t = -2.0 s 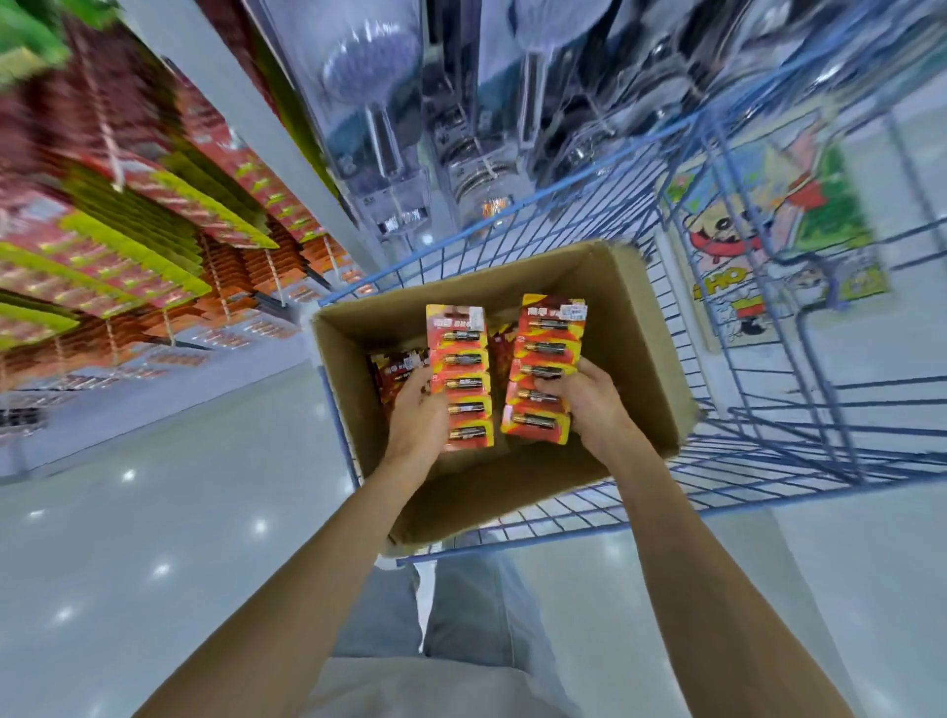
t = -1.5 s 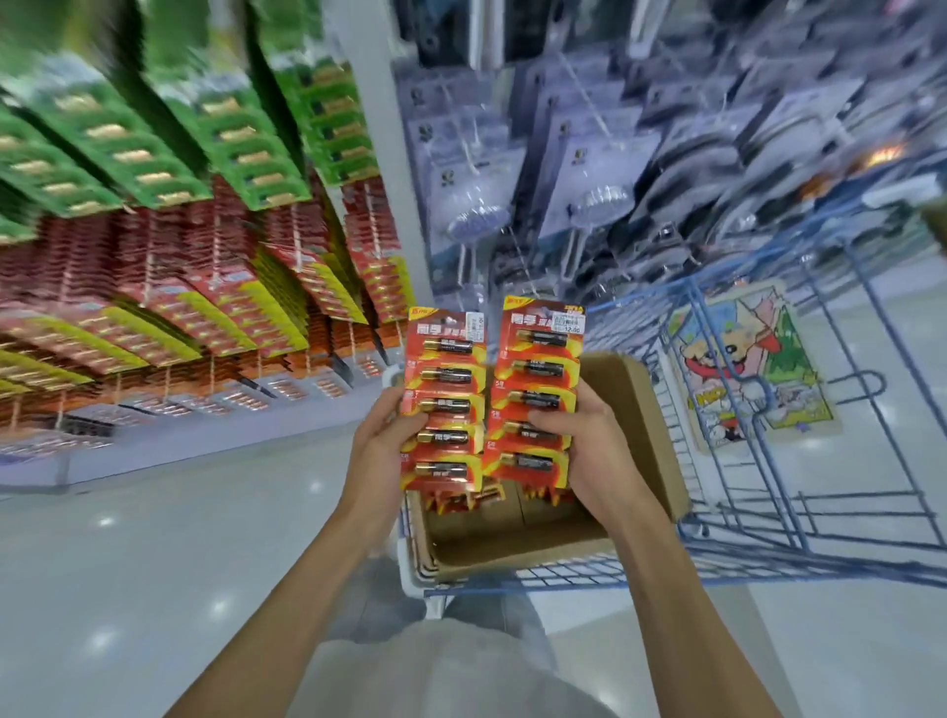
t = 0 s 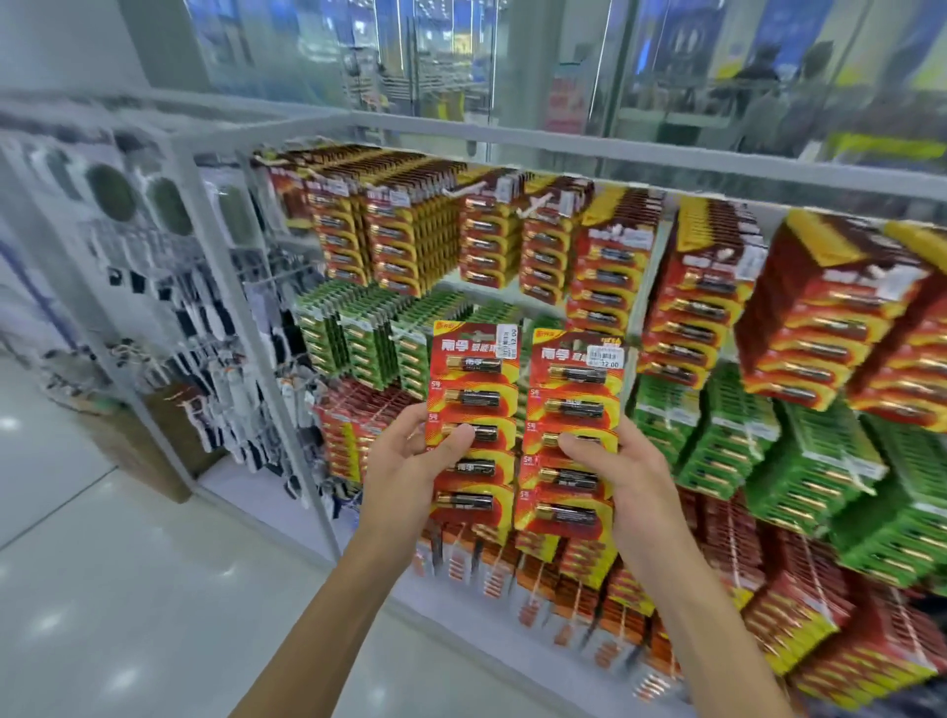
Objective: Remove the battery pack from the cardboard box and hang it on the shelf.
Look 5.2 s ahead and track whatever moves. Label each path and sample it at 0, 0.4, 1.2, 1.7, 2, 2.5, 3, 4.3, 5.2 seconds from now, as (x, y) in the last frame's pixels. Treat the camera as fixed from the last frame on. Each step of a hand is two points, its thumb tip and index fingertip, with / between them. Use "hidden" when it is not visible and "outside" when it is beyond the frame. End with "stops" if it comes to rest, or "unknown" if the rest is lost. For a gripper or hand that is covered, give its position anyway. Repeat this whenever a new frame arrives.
red and yellow battery pack: (472, 429) (426, 305) (428, 254) (429, 245) (441, 248) (466, 235) (473, 230) (472, 238) hidden
red and yellow battery pack: (570, 435) (496, 315) (490, 265) (487, 267) (492, 264) (519, 252) (531, 243) (530, 244) hidden
left hand: (471, 436)/(465, 416) (429, 328)/(422, 308) (427, 275)/(431, 258) (429, 269)/(433, 252) (444, 265)/(447, 253) (471, 240)/(471, 237) (472, 241)/(467, 250) (480, 382)/(487, 356) outside
right hand: (559, 436)/(566, 403) (490, 329)/(498, 305) (494, 278)/(519, 253) (495, 290)/(506, 263) (496, 278)/(510, 258) (521, 258)/(528, 249) (521, 239)/(551, 272) (520, 411)/(562, 404) outside

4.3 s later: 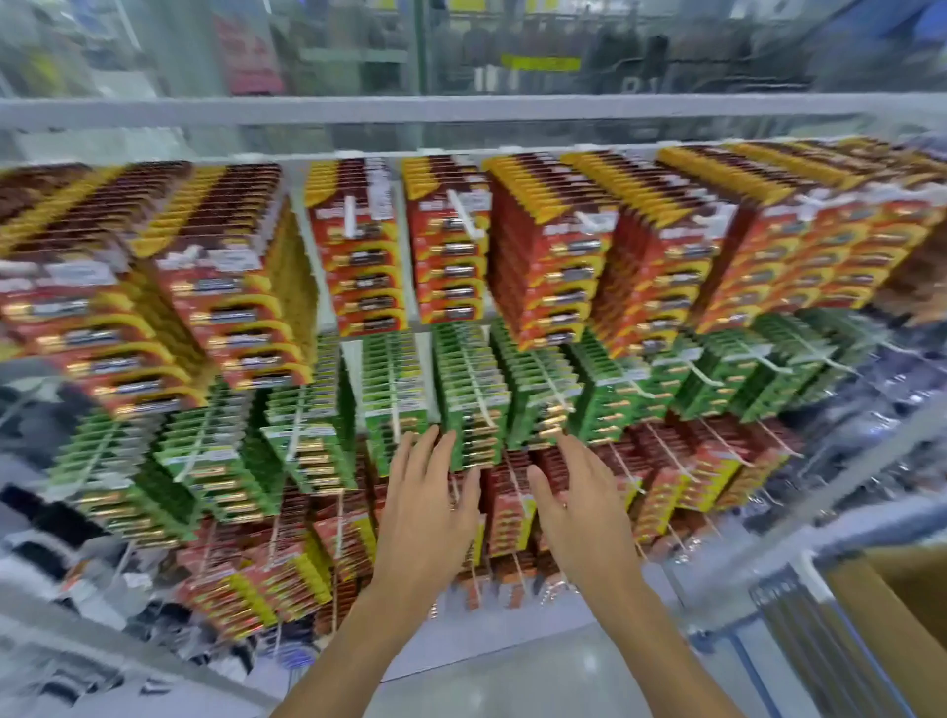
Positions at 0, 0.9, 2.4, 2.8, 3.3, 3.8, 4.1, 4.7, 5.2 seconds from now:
red and yellow battery pack: hidden hidden (873, 634) (873, 634) (840, 659) (848, 661) (895, 663) outside outside
red and yellow battery pack: hidden hidden outside outside (923, 645) (930, 660) outside outside outside
left hand: (479, 460)/(453, 417) outside outside (917, 671)/(882, 661) (863, 681)/(819, 678) (871, 679)/(828, 678) (908, 674)/(876, 665) outside outside
right hand: (540, 467)/(565, 430) outside outside outside (924, 671)/(939, 654) (920, 677)/(945, 651) (931, 668)/(946, 648) outside outside

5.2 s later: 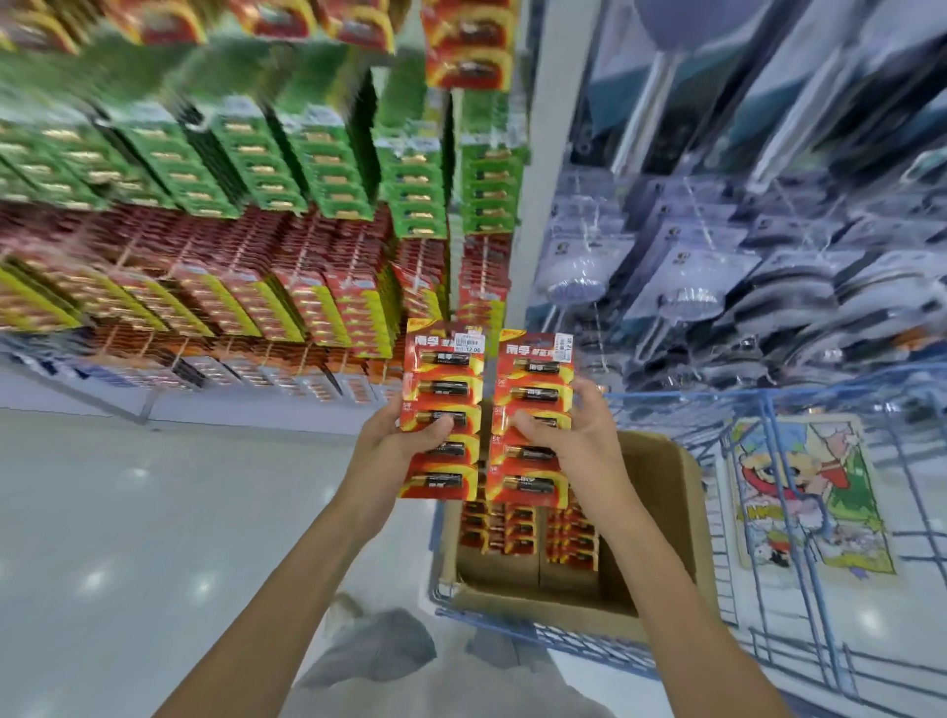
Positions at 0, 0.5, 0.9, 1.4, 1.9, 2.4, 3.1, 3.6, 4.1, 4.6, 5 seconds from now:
red and yellow battery pack: (442, 410) (214, 333) (25, 281) outside outside outside outside outside outside (24, 9) (33, 8)
red and yellow battery pack: (530, 419) (352, 332) (203, 275) (102, 192) (60, 116) (64, 70) (113, 90) (125, 105) (160, 93) (197, 51) (217, 42)
left hand: (448, 415)/(441, 390) (126, 349)/(124, 312) outside outside outside outside outside outside outside outside outside
right hand: (509, 413)/(538, 378) (206, 336)/(254, 275) outside outside outside outside outside outside outside outside outside

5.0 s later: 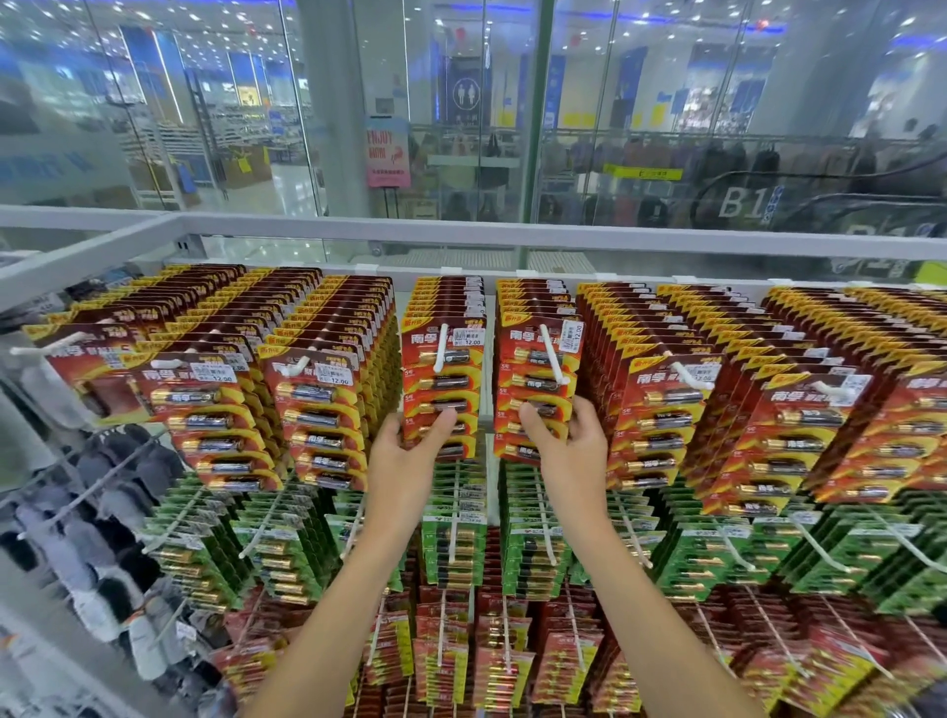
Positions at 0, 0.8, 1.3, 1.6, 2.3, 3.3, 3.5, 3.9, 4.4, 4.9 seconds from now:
red and yellow battery pack: (442, 388) (438, 357) stops
red and yellow battery pack: (536, 389) (534, 360) stops
left hand: (449, 411)/(433, 407) (505, 568)/(484, 526) outside outside outside outside outside outside outside outside
right hand: (517, 402)/(546, 395) (591, 578)/(611, 530) outside outside outside outside outside outside outside outside

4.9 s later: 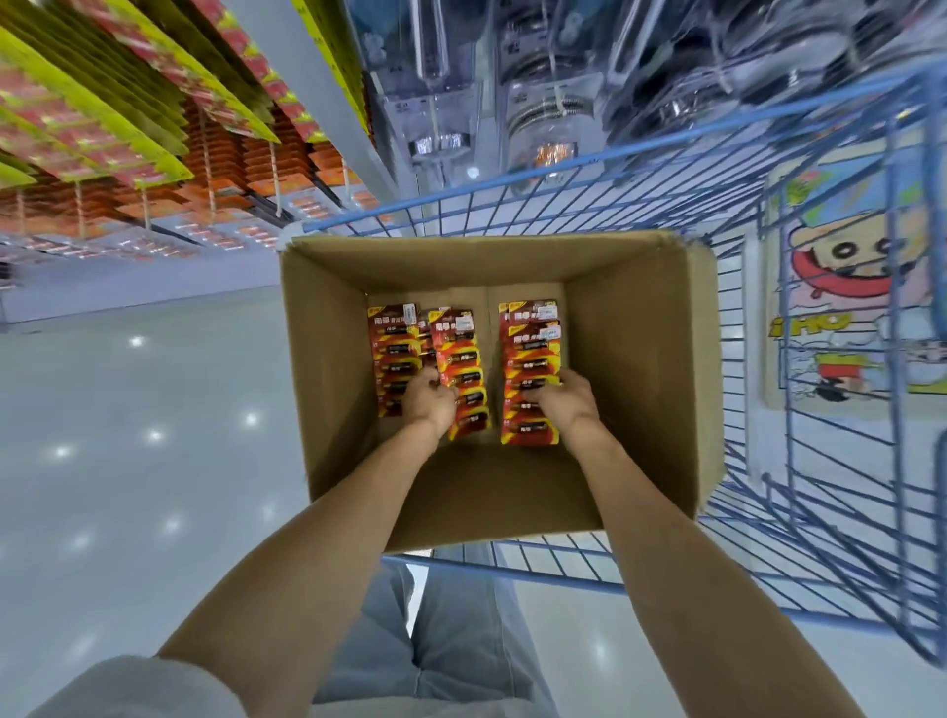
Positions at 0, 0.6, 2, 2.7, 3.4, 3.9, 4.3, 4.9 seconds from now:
red and yellow battery pack: (460, 373) (399, 373) hidden hidden hidden hidden hidden hidden
red and yellow battery pack: (531, 382) (556, 402) hidden hidden hidden hidden hidden hidden
left hand: (452, 387)/(449, 376) (368, 392)/(383, 360) unknown
right hand: (519, 388)/(539, 371) (546, 431)/(556, 378) unknown

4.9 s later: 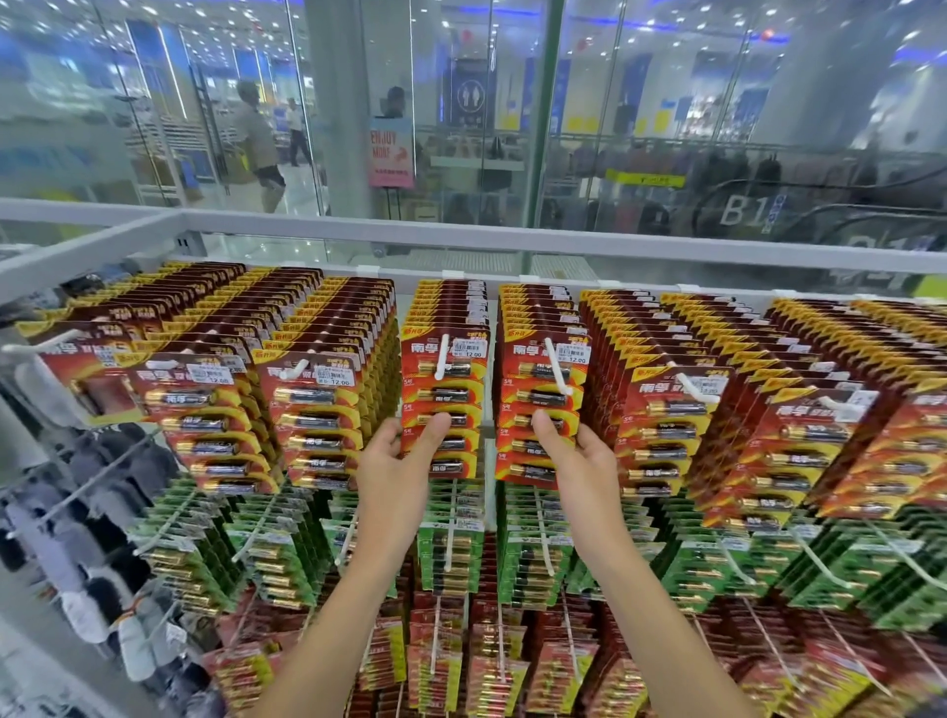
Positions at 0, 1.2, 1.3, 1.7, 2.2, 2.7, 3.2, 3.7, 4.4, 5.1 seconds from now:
left hand: (448, 410)/(429, 409) (606, 666)/(582, 618) outside/(659, 671) outside outside outside outside outside outside outside
right hand: (537, 413)/(538, 414) (702, 710)/(715, 664) outside outside outside outside outside outside outside outside

